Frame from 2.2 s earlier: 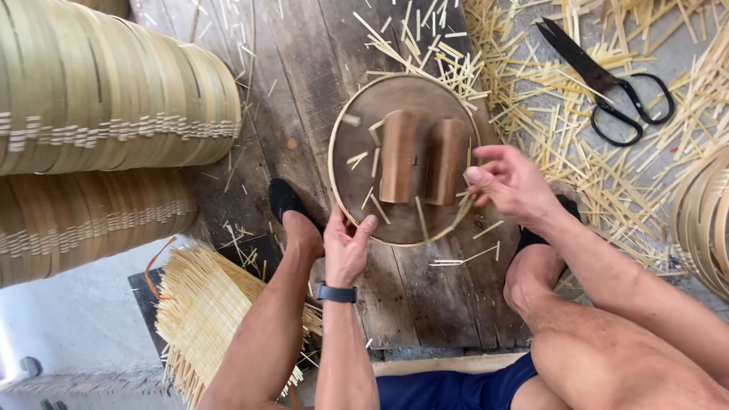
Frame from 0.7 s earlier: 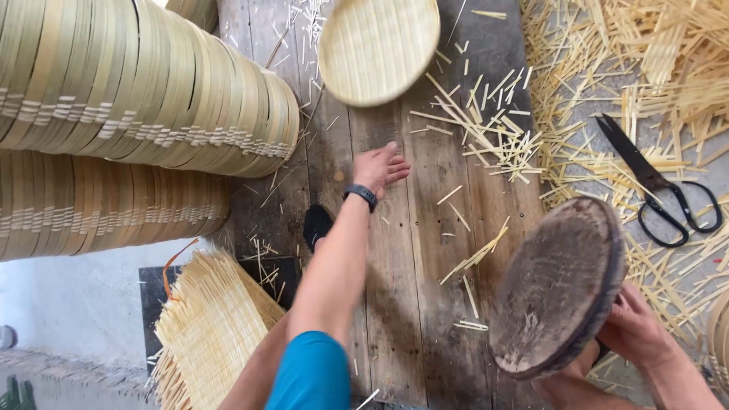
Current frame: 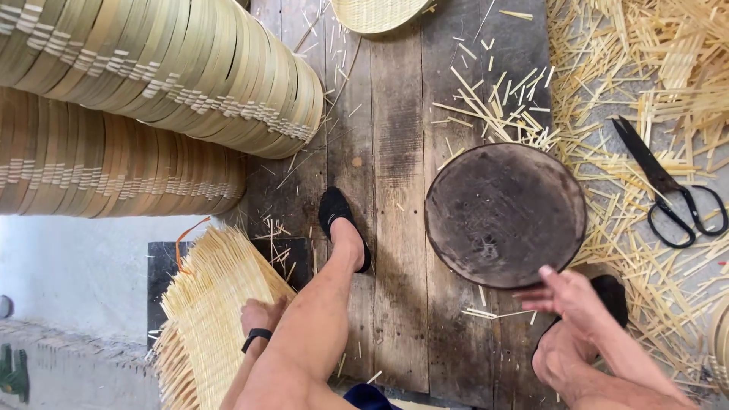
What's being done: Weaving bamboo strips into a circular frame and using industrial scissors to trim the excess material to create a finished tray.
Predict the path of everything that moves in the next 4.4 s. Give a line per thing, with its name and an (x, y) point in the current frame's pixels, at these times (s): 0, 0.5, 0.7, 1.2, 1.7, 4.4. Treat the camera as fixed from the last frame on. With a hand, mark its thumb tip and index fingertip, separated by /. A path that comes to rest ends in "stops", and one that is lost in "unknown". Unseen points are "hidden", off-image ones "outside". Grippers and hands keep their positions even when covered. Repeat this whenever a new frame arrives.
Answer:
woven bamboo mat: (222, 313) (220, 292) (343, 237) (520, 213) stops
left hand: (286, 299)/(260, 308) (200, 323)/(205, 311) (309, 308)/(327, 264) (517, 310)/(525, 271) (427, 226)/(426, 222) (473, 189)/(497, 198)
right hand: (543, 266)/(529, 275) (545, 295)/(548, 317) (603, 259)/(580, 269) (602, 235)/(600, 229) (617, 243)/(610, 231) outside

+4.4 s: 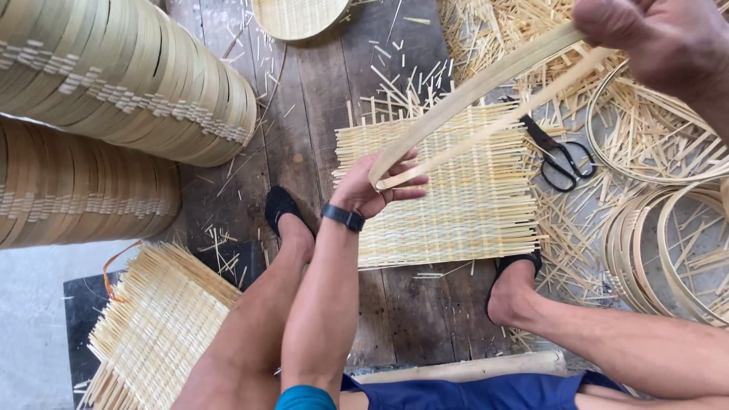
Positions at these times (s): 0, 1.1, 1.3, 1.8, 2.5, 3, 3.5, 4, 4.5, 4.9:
woven bamboo mat: (439, 188) (439, 188) (439, 188) (439, 188) (439, 188) (439, 188) (439, 188) (439, 188) (441, 168) (426, 173)
bamboo hoop frame: (501, 97) (451, 177) (455, 183) (420, 170) (432, 181) (432, 182) (433, 183) (425, 184) (441, 169) (426, 178)
left hand: (388, 142)/(408, 152) (351, 147)/(358, 169) (350, 153)/(353, 175) (341, 179)/(344, 173) (364, 192)/(357, 188) (365, 195)/(360, 193) (365, 196)/(360, 194) (368, 185)/(357, 177) (411, 117)/(409, 115) (408, 126)/(408, 124)
right hand: (576, 20)/(586, 47) (525, 93)/(516, 114) (516, 107)/(531, 137) (485, 156)/(486, 142) (494, 169)/(500, 164) (492, 172)/(499, 168) (494, 172)/(500, 168) (451, 202)/(464, 164) (405, 246)/(407, 203) (421, 128)/(423, 118)

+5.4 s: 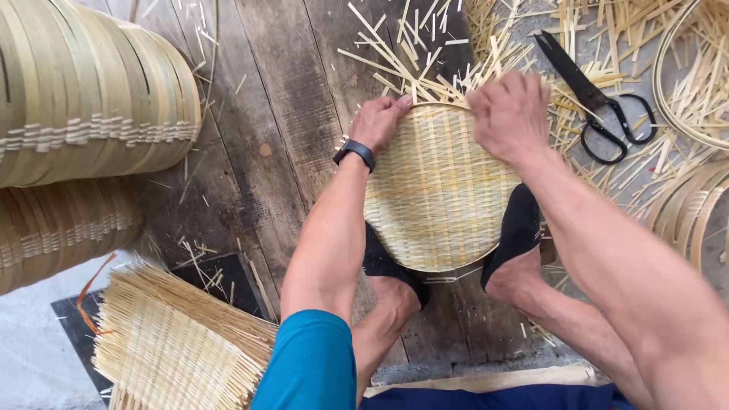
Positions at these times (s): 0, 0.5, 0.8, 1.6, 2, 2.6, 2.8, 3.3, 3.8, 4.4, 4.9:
round dark wooden mold with two handles: hidden hidden hidden (427, 201) (448, 179) (443, 187) (444, 184) (424, 181) (428, 184) (446, 184) (446, 185)
woven bamboo mat: (442, 184) (431, 191) (433, 198) (427, 202) (448, 182) (443, 188) (444, 186) (424, 181) (428, 187) (446, 186) (446, 187)
bamboo hoop frame: (442, 187) (431, 190) (433, 197) (427, 201) (448, 181) (443, 188) (443, 186) (424, 181) (428, 187) (446, 186) (446, 186)
large black scissors: (595, 100) (595, 100) (595, 100) (595, 100) (595, 100) (589, 106) (582, 109) (631, 123) (579, 146) (541, 164) (519, 130)
left hand: (409, 96)/(399, 120) (354, 136)/(353, 150) (352, 155)/(352, 165) (334, 188)/(343, 184) (324, 189)/(344, 184) (451, 234)/(461, 146) (458, 237)/(461, 147) (452, 219)/(413, 157) (466, 205)/(417, 150) (484, 192)/(399, 168) (481, 197)/(400, 166)
right hand: (464, 97)/(478, 118) (488, 101)/(486, 128) (574, 94)/(596, 113) (504, 182)/(515, 182) (572, 142)/(536, 147) (596, 152)/(623, 124) (587, 166)/(610, 140) (551, 181)/(553, 178) (547, 186)/(556, 196) (541, 188)/(585, 169) (534, 146)/(573, 130)

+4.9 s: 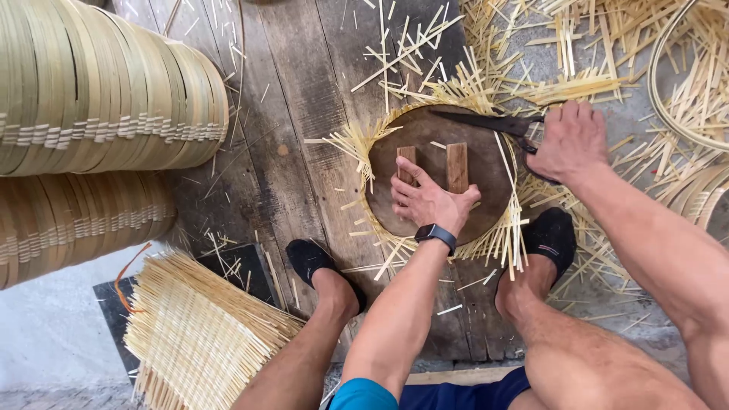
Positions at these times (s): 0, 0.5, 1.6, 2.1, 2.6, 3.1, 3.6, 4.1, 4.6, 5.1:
round dark wooden mold with two handles: (439, 178) (441, 179) (436, 185) (434, 190) (426, 198) (429, 198) (432, 195) (429, 206) (422, 197) (422, 197)
woven bamboo mat: (439, 179) (441, 180) (436, 185) (434, 190) (426, 198) (429, 198) (433, 195) (429, 206) (422, 197) hidden
bamboo hoop frame: (439, 179) (441, 180) (436, 185) (434, 190) (426, 198) (429, 198) (432, 195) (429, 206) (422, 197) (422, 197)
large black scissors: (515, 126) (517, 123) (512, 127) (508, 132) (513, 136) (503, 136) (512, 138) (529, 151) (506, 141) (497, 144)
left hand: (473, 190)/(394, 159) (467, 207)/(406, 148) (469, 204)/(391, 158) (457, 228)/(410, 153) (439, 247)/(432, 164) (467, 209)/(417, 156) (460, 228)/(440, 158) (440, 251)/(457, 185) (429, 232)/(450, 191) (427, 234)/(450, 206)
right hand: (530, 143)/(570, 127) (539, 146)/(567, 125) (532, 141)/(558, 130) (536, 150)/(559, 129) (535, 135)/(545, 123) (521, 146)/(550, 128) (532, 146)/(554, 134) (534, 162)/(552, 151) (518, 156)/(545, 146) (516, 159)/(537, 151)

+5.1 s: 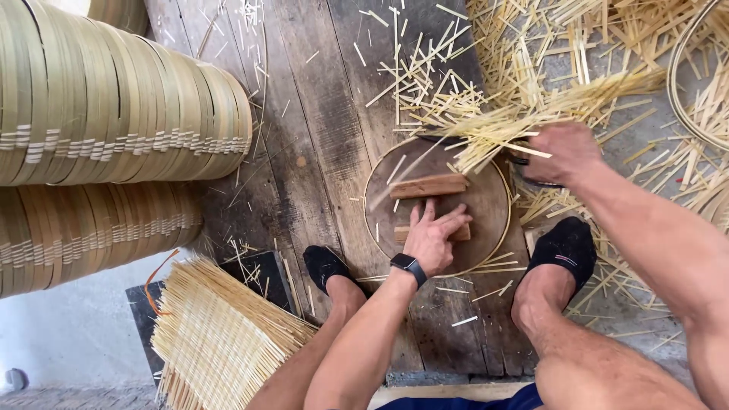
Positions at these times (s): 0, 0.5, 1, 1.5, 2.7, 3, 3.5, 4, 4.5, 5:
round dark wooden mold with two handles: (437, 206) (438, 213) (442, 220) (438, 222) (446, 227) (442, 227) (435, 199) (434, 197) (465, 171) (507, 170)
bamboo hoop frame: (437, 206) (438, 213) (442, 220) (438, 222) (446, 227) (442, 227) (435, 199) (434, 198) (453, 161) (503, 150)
large black scissors: (513, 154) (507, 153) (502, 154) (612, 108) (619, 107) stops
left hand: (443, 242)/(465, 215) (435, 254)/(463, 236) (425, 267)/(451, 261) (433, 182)/(431, 173) (378, 210)/(378, 211) (376, 202)/(372, 205) (384, 238)/(391, 242) (405, 251)/(408, 250) (417, 228)/(400, 193) (456, 192)/(445, 161)
right hand: (532, 169)/(554, 161) (532, 170)/(559, 149) (527, 173)/(548, 144) (599, 152)/(660, 124) (511, 217)/(524, 215) (510, 217)/(526, 221) (498, 221)/(500, 223) (492, 227)/(499, 225) (471, 207)/(474, 182) (497, 198)/(499, 173)

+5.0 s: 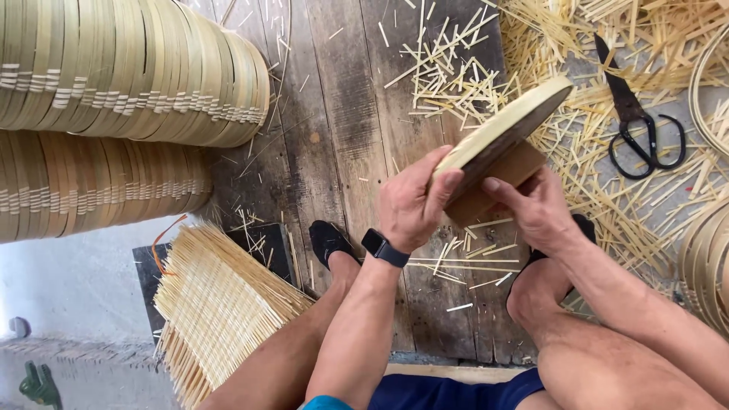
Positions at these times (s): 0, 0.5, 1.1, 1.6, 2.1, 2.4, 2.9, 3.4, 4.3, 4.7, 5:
round dark wooden mold with two handles: (501, 154) (501, 191) hidden hidden (443, 174) stops
woven bamboo mat: hidden (349, 150) (438, 171) (424, 157) (348, 127) (322, 94) outside outside stops
bamboo hoop frame: (499, 131) (349, 151) (438, 170) (424, 157) (348, 127) (322, 94) outside outside stops
woven bamboo mat: (222, 307) (222, 307) (222, 307) (222, 307) (222, 307) (222, 307) (222, 307) (222, 307) (214, 324) (212, 324) (156, 329)
left hand: (451, 170)/(443, 142) (255, 137)/(283, 144) (366, 140)/(360, 137) (478, 229)/(479, 199) (366, 208)/(379, 184) (344, 166)/(354, 146) (317, 53)/(292, 38) (273, 293)/(254, 266) (277, 316)/(254, 322) (249, 318)/(245, 311) (174, 348)/(170, 337)
right hand: (491, 186)/(496, 163) (525, 214)/(511, 204) (530, 223)/(527, 215) (530, 215)/(530, 214) (524, 220)/(523, 215) (520, 223)/(520, 215) (524, 233)/(522, 224) (532, 230)/(532, 222) stops

